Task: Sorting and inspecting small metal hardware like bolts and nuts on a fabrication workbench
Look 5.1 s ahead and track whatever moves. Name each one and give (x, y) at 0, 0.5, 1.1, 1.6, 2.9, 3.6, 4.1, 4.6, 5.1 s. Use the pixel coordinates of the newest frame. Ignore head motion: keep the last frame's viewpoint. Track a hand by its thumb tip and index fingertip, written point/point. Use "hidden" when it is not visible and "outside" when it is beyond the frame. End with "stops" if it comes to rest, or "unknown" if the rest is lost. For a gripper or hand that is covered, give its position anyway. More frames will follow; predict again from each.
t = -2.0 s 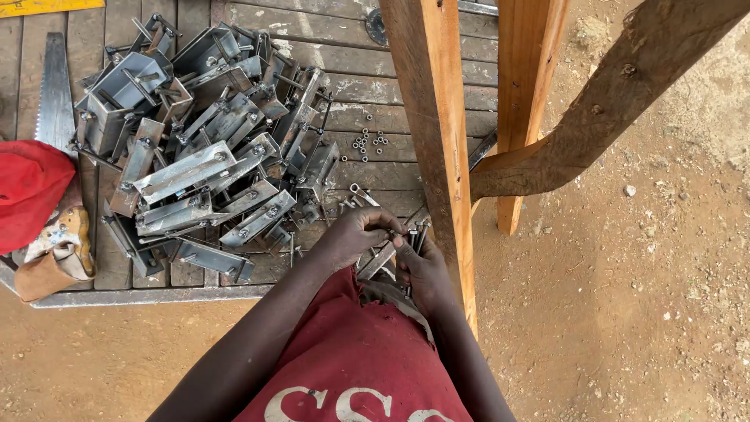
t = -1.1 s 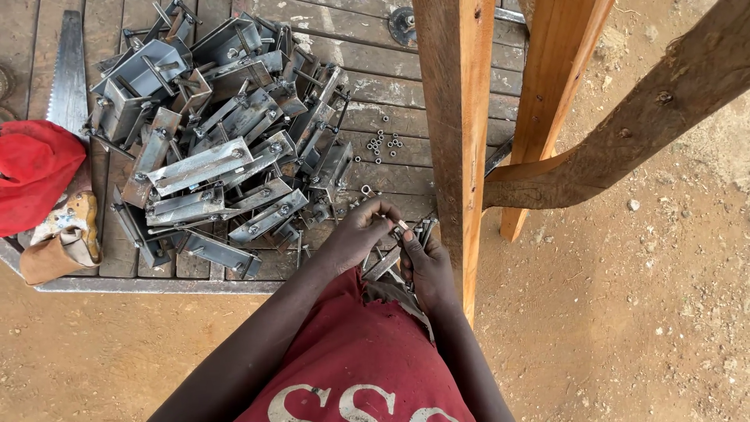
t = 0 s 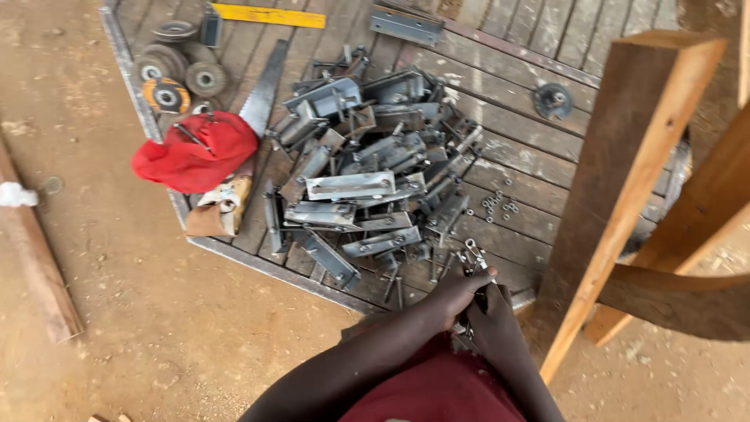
red cloth bag: (196, 152) (196, 152) (196, 152) (196, 152) (225, 156) (211, 148) (201, 146) (203, 139) (212, 142)
handful of long bolts: (482, 279) (411, 285) (456, 271) (387, 291) (199, 127) (170, 145) hidden hidden hidden
left hand: (497, 270)/(488, 281) (397, 244)/(405, 247) (444, 261)/(462, 259) (370, 278)/(379, 275) (158, 168)/(155, 164) (137, 150)/(143, 152) (128, 150)/(136, 151) (127, 140)/(137, 145) (135, 149)/(144, 155)
right hand: (473, 303)/(468, 291) (403, 273)/(405, 253) (444, 282)/(438, 257) (375, 309)/(371, 290) (197, 139)/(201, 147) (174, 153)/(180, 152) (197, 144)/(183, 126) (196, 120)/(193, 95) (240, 133)/(252, 132)

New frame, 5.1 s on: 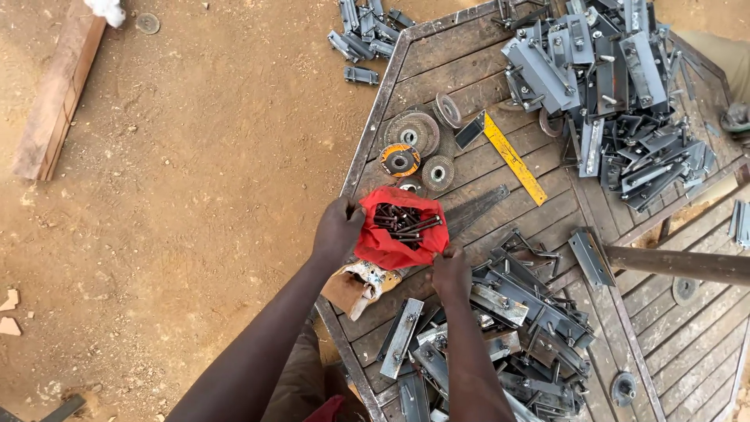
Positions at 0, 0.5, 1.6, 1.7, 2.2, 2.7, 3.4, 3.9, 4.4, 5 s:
left hand: (362, 213)/(359, 217) (437, 309)/(425, 306) outside outside outside outside outside outside outside outside
right hand: (438, 254)/(442, 255) (406, 365)/(414, 344) outside outside outside outside outside outside outside outside

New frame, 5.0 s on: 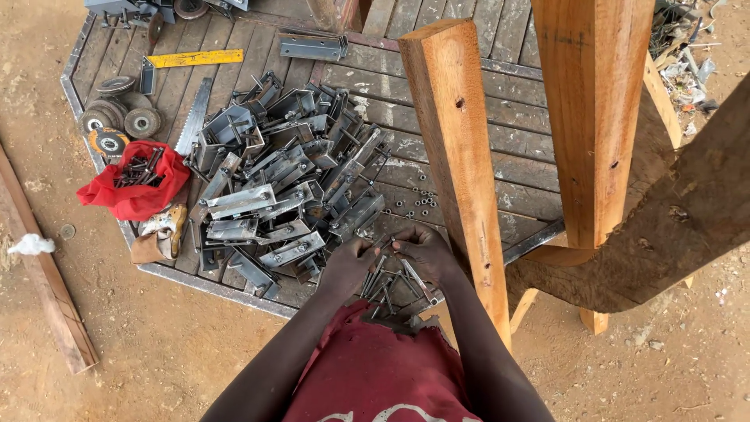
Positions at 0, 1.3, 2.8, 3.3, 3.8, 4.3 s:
long steel bolt: (384, 245) (387, 259) (396, 255) (394, 261) (395, 263) (398, 273)
left hand: (373, 249)/(376, 254) (377, 264)/(377, 266) (379, 256)/(383, 257) (381, 256)/(385, 262) (383, 258)/(385, 261) (391, 270)/(390, 269)
right hand: (391, 243)/(394, 237) (392, 259)/(391, 256) (399, 247)/(394, 237) (397, 253)/(396, 245) (405, 262)/(402, 253) (406, 258)/(398, 261)

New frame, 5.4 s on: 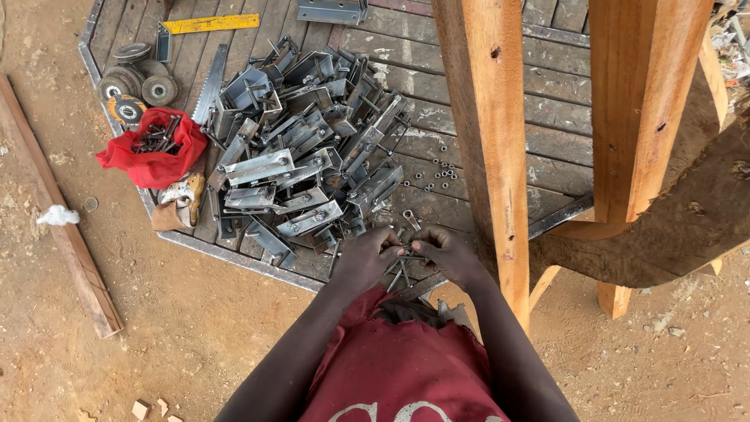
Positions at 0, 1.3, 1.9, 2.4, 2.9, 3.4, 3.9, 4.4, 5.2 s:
long steel bolt: (409, 253) (249, 237) (130, 140) hidden hidden hidden hidden hidden hidden
small bunch of steel bolts: hidden hidden hidden hidden (386, 243) (386, 243) (388, 245) (376, 224) (380, 237)
left hand: (401, 249)/(399, 245) (203, 225)/(232, 236) (216, 227)/(232, 232) (249, 238)/(265, 252) (376, 259)/(373, 260) (390, 263)/(385, 262) (386, 258)/(386, 263) (371, 227)/(371, 220) (378, 224)/(387, 232)
right hand: (412, 241)/(411, 241) (254, 235)/(271, 241) (126, 134)/(150, 119) (257, 158)/(259, 163) (413, 262)/(418, 262) (410, 260)/(415, 259) (400, 251)/(386, 232) (378, 237)/(388, 245) (426, 187)/(428, 174)

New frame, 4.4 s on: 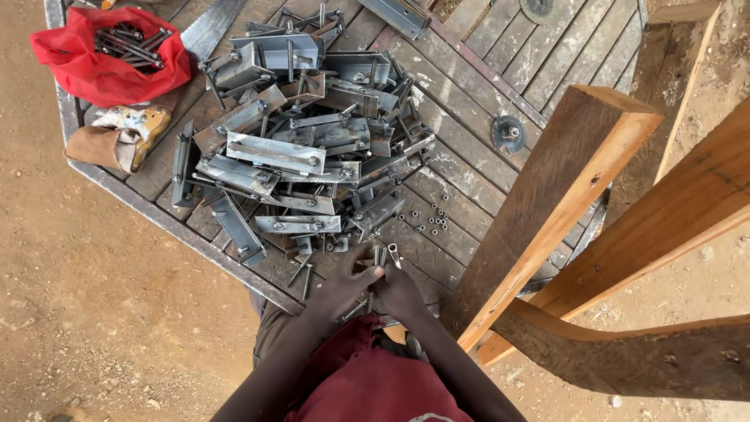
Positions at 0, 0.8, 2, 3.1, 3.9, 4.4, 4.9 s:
small bunch of steel bolts: (377, 258) (372, 269) (361, 251) (370, 270) (366, 273) (362, 264) (373, 262)
small steel nut: hidden hidden (407, 262) (389, 279) (381, 281) (386, 273) (388, 272)
left hand: (381, 265)/(368, 249) (374, 255)/(373, 262) (375, 259)/(373, 259) (384, 283)/(379, 285) (374, 284)/(369, 282) (372, 276)/(372, 276) (382, 276)/(379, 275)
right hand: (369, 269)/(370, 276) (424, 230)/(429, 218) (414, 258)/(408, 258) (389, 282)/(392, 278) (387, 277)/(377, 280) (391, 275)/(390, 269) (391, 275)/(394, 268)

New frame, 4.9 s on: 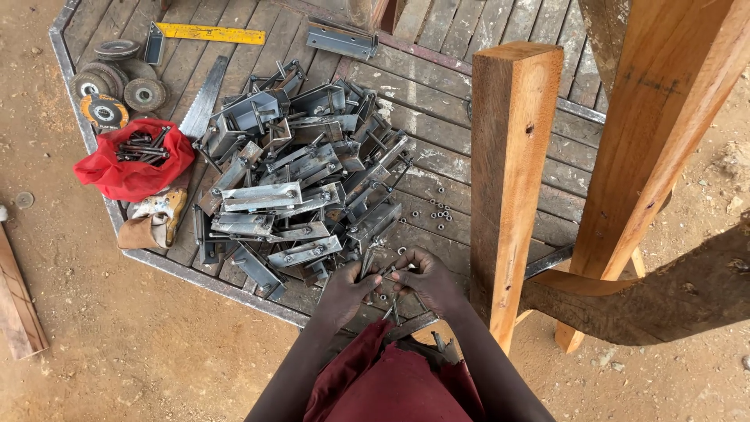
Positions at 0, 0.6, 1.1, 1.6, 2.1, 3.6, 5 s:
small bunch of steel bolts: (367, 265) (384, 254) (389, 229) (397, 226) (396, 233) (389, 228) (383, 243)
small steel nut: (390, 272) (402, 254) (411, 232) (416, 235) (411, 239) (414, 230) hidden
left hand: (380, 276)/(380, 276) (390, 260)/(394, 254) (397, 233)/(400, 234) (402, 229)/(409, 234) (394, 234)/(400, 244) (402, 237)/(393, 221) (395, 245)/(379, 232)
right hand: (393, 274)/(396, 266) (404, 253)/(404, 262) (415, 234)/(410, 219) (419, 239)/(413, 227) (418, 241)/(409, 234) (419, 229)/(409, 233) (409, 240)/(398, 246)

